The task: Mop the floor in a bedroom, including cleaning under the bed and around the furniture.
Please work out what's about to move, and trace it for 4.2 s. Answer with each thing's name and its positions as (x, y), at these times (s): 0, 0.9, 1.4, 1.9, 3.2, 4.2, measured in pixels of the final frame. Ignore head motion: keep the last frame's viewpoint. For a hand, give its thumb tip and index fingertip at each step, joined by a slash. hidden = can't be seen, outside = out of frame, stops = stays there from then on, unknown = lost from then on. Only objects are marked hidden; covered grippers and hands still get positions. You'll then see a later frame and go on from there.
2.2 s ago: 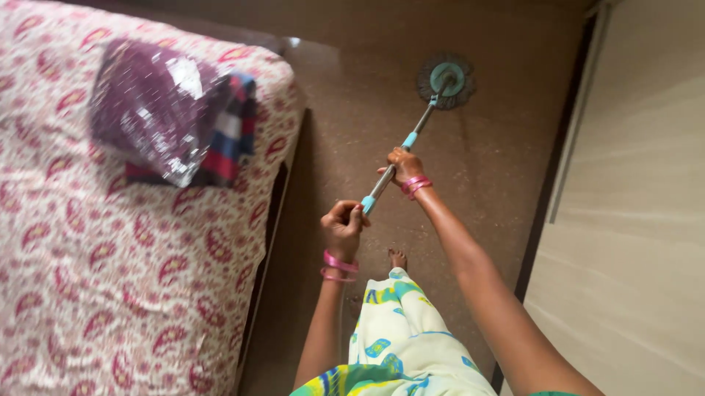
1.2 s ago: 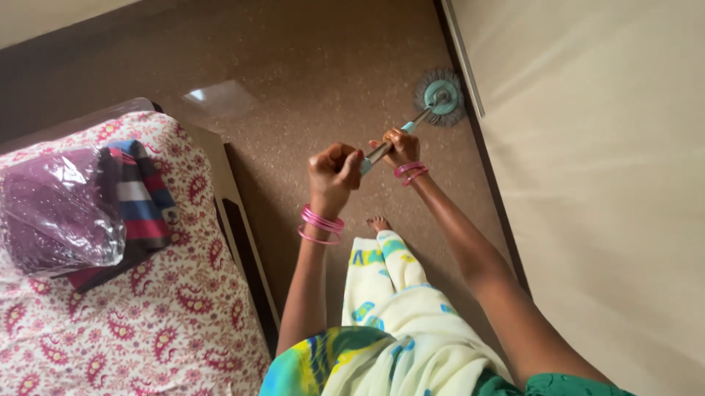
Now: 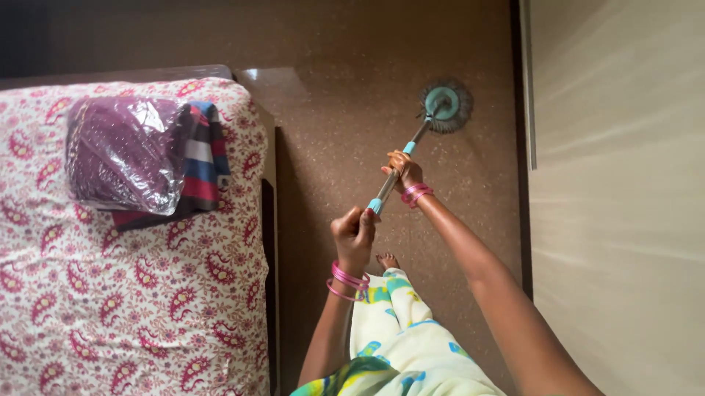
spin mop with steel and light blue handle: (410, 147) (267, 278) outside (264, 395) (367, 308) outside
left hand: (369, 210)/(376, 225) outside/(274, 392) outside outside outside outside
right hand: (383, 169)/(391, 168) (282, 284)/(285, 279) outside (274, 390)/(279, 382) (359, 307)/(369, 303) outside

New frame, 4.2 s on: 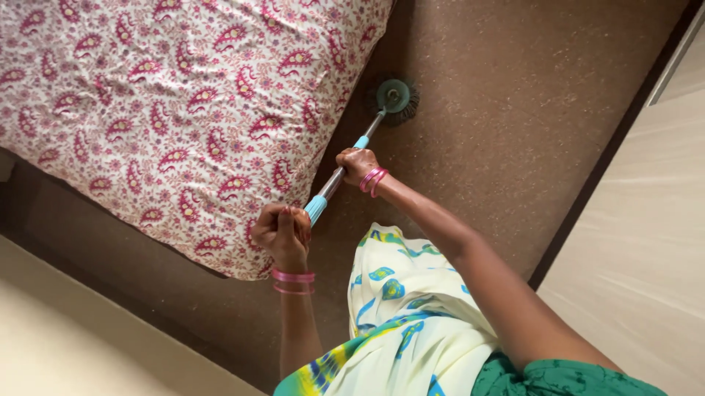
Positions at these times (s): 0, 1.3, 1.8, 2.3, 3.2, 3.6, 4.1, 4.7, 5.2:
spin mop with steel and light blue handle: (362, 142) (640, 159) (613, 237) (563, 292) (511, 135) (425, 114) (359, 193) (303, 348) (303, 308)
left hand: (283, 206)/(290, 217) (603, 157)/(601, 166) (620, 185)/(602, 202) (581, 238)/(566, 257) (478, 174)/(474, 186) (415, 179)/(418, 190) (345, 279)/(355, 287) outside outside
right hand: (340, 171)/(344, 166) (586, 149)/(580, 161) (539, 194)/(551, 211) (500, 230)/(509, 248) (455, 146)/(466, 147) (395, 142)/(405, 136) (349, 211)/(359, 206) (304, 341)/(313, 331) (304, 303)/(305, 299)

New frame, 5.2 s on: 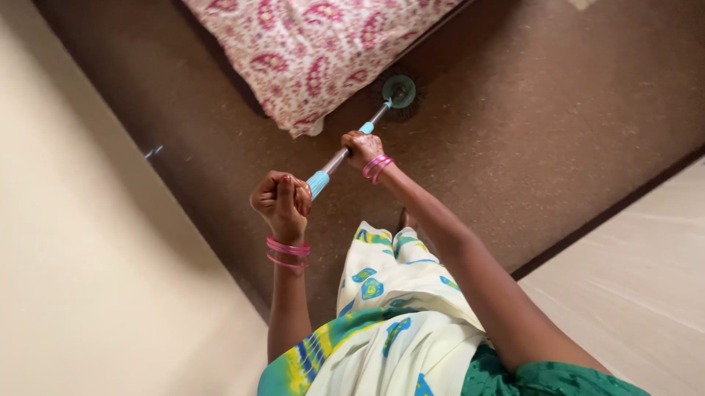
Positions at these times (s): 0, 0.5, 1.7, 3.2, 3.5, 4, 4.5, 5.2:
spin mop with steel and light blue handle: (367, 129) (493, 98) (373, 146) (531, 235) (519, 242) (433, 197) (285, 179) (234, 228)
left hand: (286, 173)/(295, 189) (439, 113)/(438, 127) (293, 178)/(295, 190) (494, 194)/(487, 202) (493, 208)/(484, 218) (365, 211)/(363, 219) (193, 239)/(202, 247) (65, 299)/(86, 308)
right hand: (345, 152)/(348, 147) (445, 120)/(462, 121) (338, 156)/(348, 158) (491, 212)/(489, 228) (469, 214)/(476, 226) (392, 189)/(402, 196) (277, 191)/(286, 190) (231, 224)/(238, 224)

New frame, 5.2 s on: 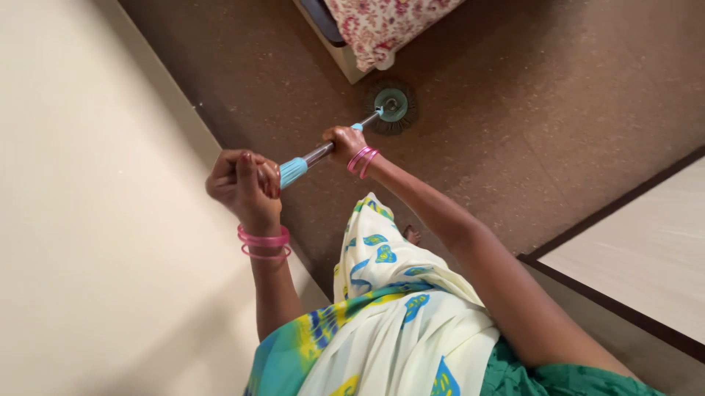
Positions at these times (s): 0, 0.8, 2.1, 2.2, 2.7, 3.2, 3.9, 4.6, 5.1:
spin mop with steel and light blue handle: (357, 128) (556, 195) (349, 169) (319, 170) (328, 191) (462, 273) (463, 284) (355, 188) (325, 143)
left hand: (242, 150)/(256, 167) (532, 154)/(521, 174) (244, 210)/(251, 221) (214, 222)/(224, 233) (192, 230)/(204, 250) (391, 261)/(399, 274) (423, 329)/(419, 336) (264, 212)/(276, 225) (193, 118)/(209, 133)
right hand: (324, 146)/(331, 146) (491, 170)/(504, 181) (313, 174)/(324, 177) (292, 179)/(298, 181) (306, 192)/(304, 190) (421, 237)/(426, 244) (418, 241)/(427, 249) (337, 182)/(344, 180) (312, 140)/(316, 140)

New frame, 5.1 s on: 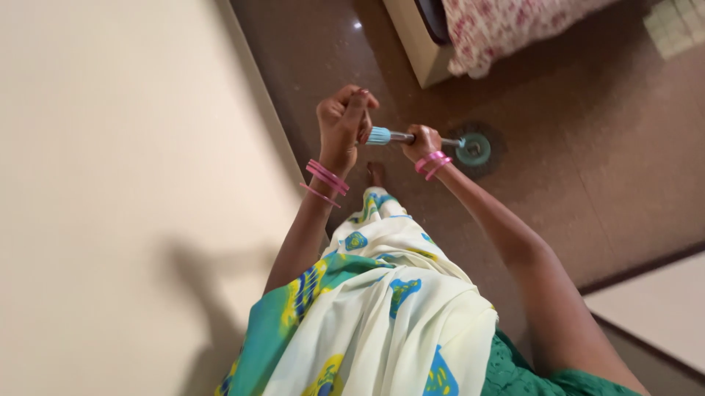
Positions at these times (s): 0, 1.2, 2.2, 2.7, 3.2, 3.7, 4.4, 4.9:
spin mop with steel and light blue handle: (443, 141) outside outside outside outside outside outside outside
left hand: (359, 87)/(368, 105) outside outside outside outside outside outside outside
right hand: (404, 137)/(407, 138) outside outside outside outside outside outside outside

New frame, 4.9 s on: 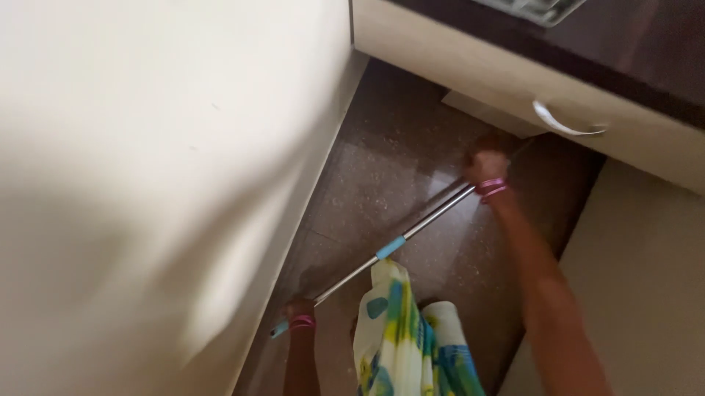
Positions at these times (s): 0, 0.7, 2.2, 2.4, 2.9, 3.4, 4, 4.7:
spin mop with steel and light blue handle: (390, 249) (378, 255) outside outside outside outside hidden outside
square light wooden stool: (490, 113) (475, 113) (414, 306) (414, 306) (414, 306) (414, 306) (414, 306) (409, 233)
left hand: (313, 305)/(310, 305) (391, 246)/(390, 239) outside outside unknown
right hand: (471, 161)/(478, 159) (480, 123)/(496, 113) outside outside outside outside (387, 325)/(376, 333) (432, 292)/(423, 292)

